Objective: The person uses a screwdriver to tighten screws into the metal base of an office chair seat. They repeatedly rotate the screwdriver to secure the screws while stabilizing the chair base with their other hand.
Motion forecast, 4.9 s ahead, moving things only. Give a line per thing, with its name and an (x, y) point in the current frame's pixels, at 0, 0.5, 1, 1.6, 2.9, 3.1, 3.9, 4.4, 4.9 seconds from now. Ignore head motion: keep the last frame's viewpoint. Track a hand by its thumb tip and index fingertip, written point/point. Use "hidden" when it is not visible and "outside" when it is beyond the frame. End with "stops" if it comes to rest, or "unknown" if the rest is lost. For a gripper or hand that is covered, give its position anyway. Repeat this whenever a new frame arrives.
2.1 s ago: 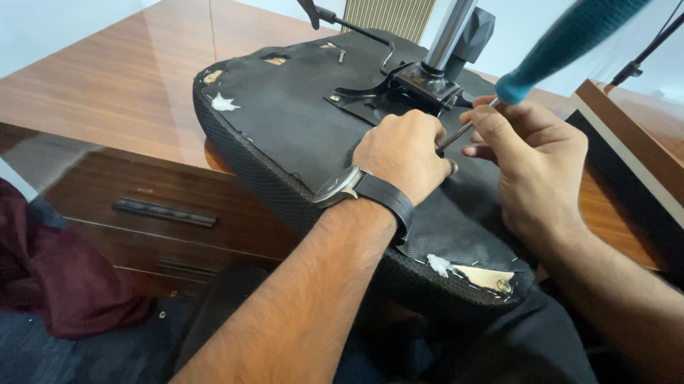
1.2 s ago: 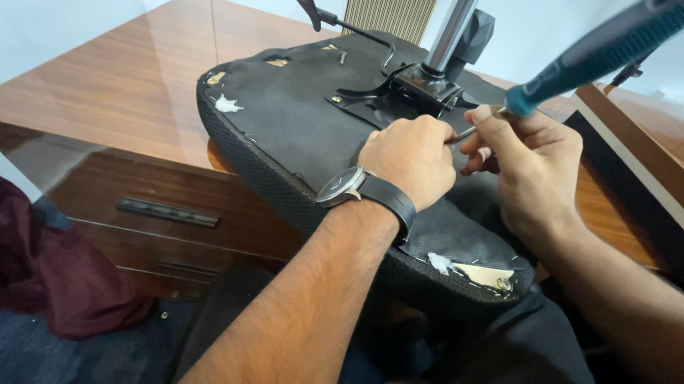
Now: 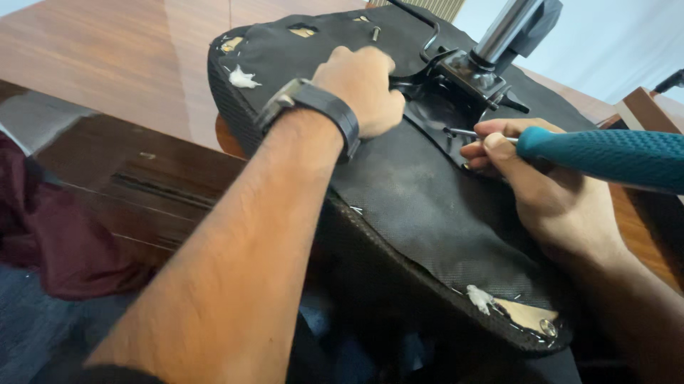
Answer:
teal and grey screwdriver: (566, 148) (563, 145) (574, 146) (584, 148) (570, 143) (561, 121) (602, 116) (591, 116) (608, 125)
black office chair seat with metal base: (406, 144) (409, 144) (419, 143) (417, 143) (410, 139) (407, 140) (413, 138) (416, 131) (418, 131)
left hand: (391, 94)/(387, 64) (391, 110)/(378, 95) (392, 111)/(382, 106) (413, 111)/(390, 108) (488, 138)/(496, 132) (483, 136)/(493, 134) (495, 143)/(501, 125) (510, 132)/(517, 119) (513, 130)/(512, 121)
right hand: (492, 141)/(484, 133) (507, 141)/(497, 132) (520, 146)/(505, 133) (537, 148)/(526, 144) (506, 140)/(495, 132) (500, 145)/(506, 135) (513, 130)/(508, 109) (527, 129)/(522, 124) (531, 140)/(534, 134)

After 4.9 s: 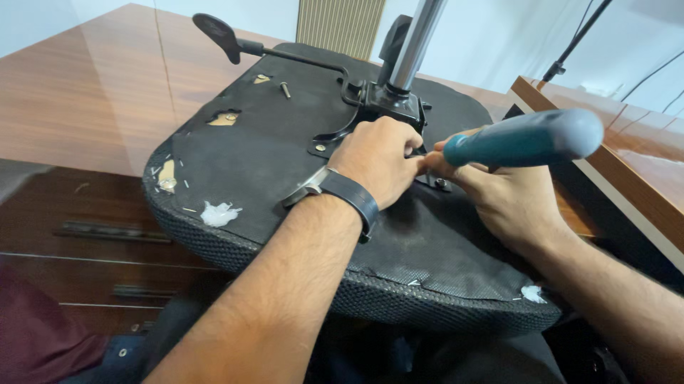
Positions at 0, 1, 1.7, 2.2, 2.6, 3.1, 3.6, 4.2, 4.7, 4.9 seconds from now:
teal and grey screwdriver: (494, 144) (489, 144) (504, 138) (508, 153) (497, 178) (500, 159) (487, 190) (490, 194) (455, 150) (469, 169)
black office chair seat with metal base: (347, 176) (343, 176) (346, 181) (353, 181) (362, 181) (363, 193) (361, 189) (350, 187) stops
left hand: (425, 161)/(423, 151) (426, 168)/(423, 158) (435, 165)/(426, 162) (438, 172)/(433, 162) (445, 174)/(442, 164) (447, 181)/(446, 169) (433, 183)/(441, 166) (424, 184)/(430, 165) (419, 178)/(428, 172) (420, 180)/(415, 173)
right hand: (440, 167)/(443, 159) (443, 164)/(427, 150) (440, 160)/(432, 155) (456, 172)/(440, 152) (469, 194)/(455, 163) (466, 180)/(454, 167) (459, 207)/(442, 181) (441, 204)/(430, 185) (439, 177)/(432, 160) (444, 191)/(430, 157)

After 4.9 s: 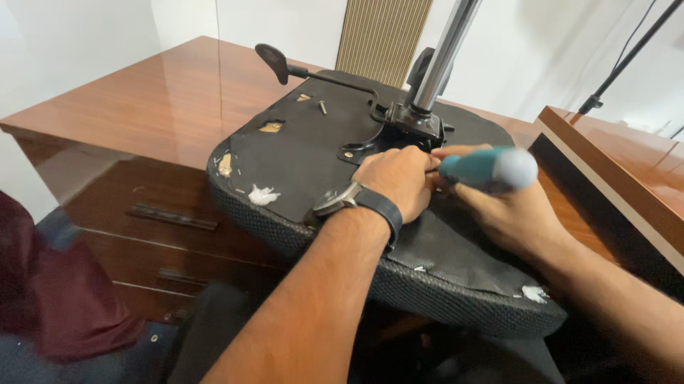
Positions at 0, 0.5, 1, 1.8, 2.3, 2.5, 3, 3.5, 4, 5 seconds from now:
teal and grey screwdriver: (472, 169) (491, 168) (502, 160) (501, 165) (509, 172) (518, 174) (511, 201) (495, 204) (526, 165) (508, 172)
left hand: (433, 180)/(429, 176) (436, 179)/(440, 170) (442, 175)/(439, 180) (456, 175)/(447, 180) (459, 179)/(451, 174) (465, 177)/(460, 177) (473, 193)/(458, 192) (453, 202)/(446, 186) (491, 187)/(472, 170) (484, 190)/(494, 151)
right hand: (451, 186)/(441, 159) (441, 183)/(441, 168) (446, 173)/(465, 162) (500, 179)/(531, 125) (524, 162)/(581, 146) (540, 150)/(554, 146) (539, 195)/(556, 190) (490, 237)/(508, 179) (536, 158)/(554, 157) (505, 178)/(565, 139)

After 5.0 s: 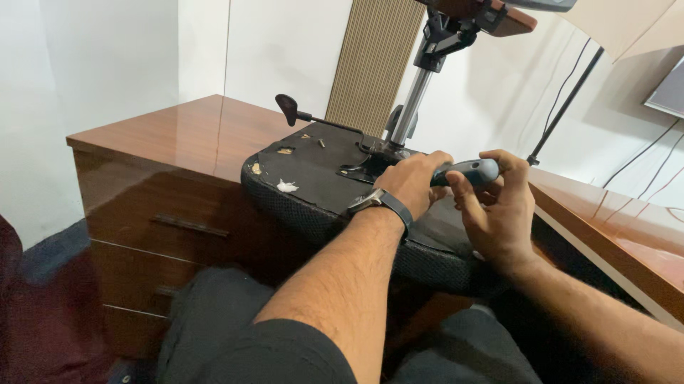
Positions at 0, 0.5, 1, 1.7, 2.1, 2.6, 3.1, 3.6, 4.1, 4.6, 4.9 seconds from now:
left hand: (445, 191)/(450, 167) (446, 185)/(443, 167) (450, 186)/(454, 166) (449, 187)/(441, 166) (448, 183)/(448, 167) (448, 190)/(451, 172) (442, 186)/(447, 178) (436, 192)/(443, 178) (434, 195)/(440, 178) (438, 191)/(443, 175) (442, 189)/(445, 170)
right hand: (456, 177)/(487, 153) (464, 175)/(494, 142) (464, 182)/(489, 140) (453, 180)/(491, 145) (464, 176)/(492, 142) (450, 182)/(483, 146) (438, 181)/(472, 155) (440, 190)/(464, 157) (442, 183)/(465, 159) (443, 174)/(470, 161) (447, 171)/(478, 162)

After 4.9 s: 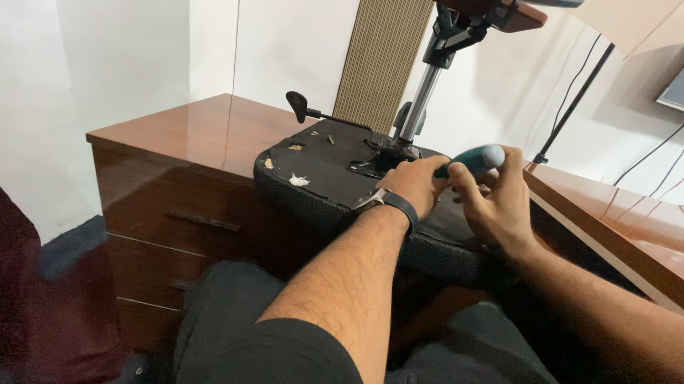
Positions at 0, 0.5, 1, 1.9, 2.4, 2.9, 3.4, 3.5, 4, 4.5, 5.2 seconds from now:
teal and grey screwdriver: (463, 164) (460, 167) (464, 168) (459, 170) (459, 172) (458, 175) (457, 175) (457, 174) (460, 179) (456, 168) (451, 174)
left hand: (447, 184)/(450, 166) (445, 183)/(455, 165) (448, 183)/(445, 166) (451, 184)/(442, 170) (451, 187)/(446, 170) (444, 191)/(451, 172) (447, 191)/(437, 176) (446, 190)/(437, 175) (444, 193)/(440, 172) (444, 192)/(451, 168) (434, 194)/(444, 172)
right hand: (453, 166)/(484, 157) (447, 177)/(478, 145) (454, 174)/(476, 152) (447, 176)/(470, 160) (450, 178)/(462, 157) (441, 182)/(463, 163) (441, 181)/(455, 165) (441, 181)/(453, 162) (446, 187)/(454, 167) (445, 182)/(459, 157) (435, 187)/(461, 161)

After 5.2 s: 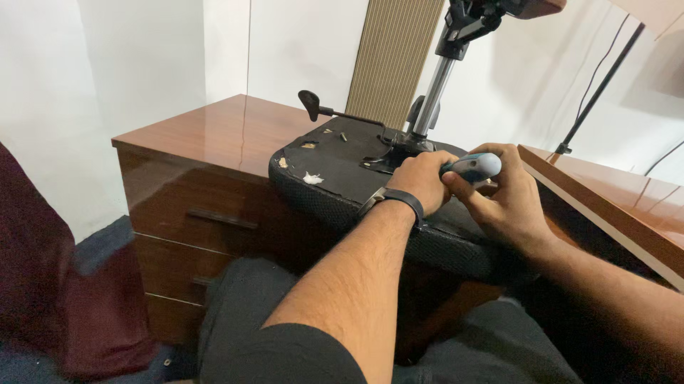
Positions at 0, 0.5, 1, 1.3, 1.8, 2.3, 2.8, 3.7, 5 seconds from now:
black office chair seat with metal base: (390, 190) (391, 183) (394, 170) (391, 167) (389, 172) (388, 161) (389, 159) (389, 163) (390, 165)
left hand: (449, 189)/(459, 166) (456, 177)/(462, 156) (444, 179)/(454, 156) (445, 180)/(453, 158) (444, 189)/(443, 149) (447, 173)/(450, 141) (447, 177)/(456, 148) (456, 179)/(463, 152) (449, 179)/(454, 155)
right hand: (449, 183)/(476, 155) (449, 169)/(468, 146) (447, 174)/(455, 155) (440, 177)/(460, 144) (441, 186)/(457, 158) (448, 176)/(465, 153) (449, 185)/(462, 155) (455, 178)/(476, 155) (455, 179)/(479, 149)

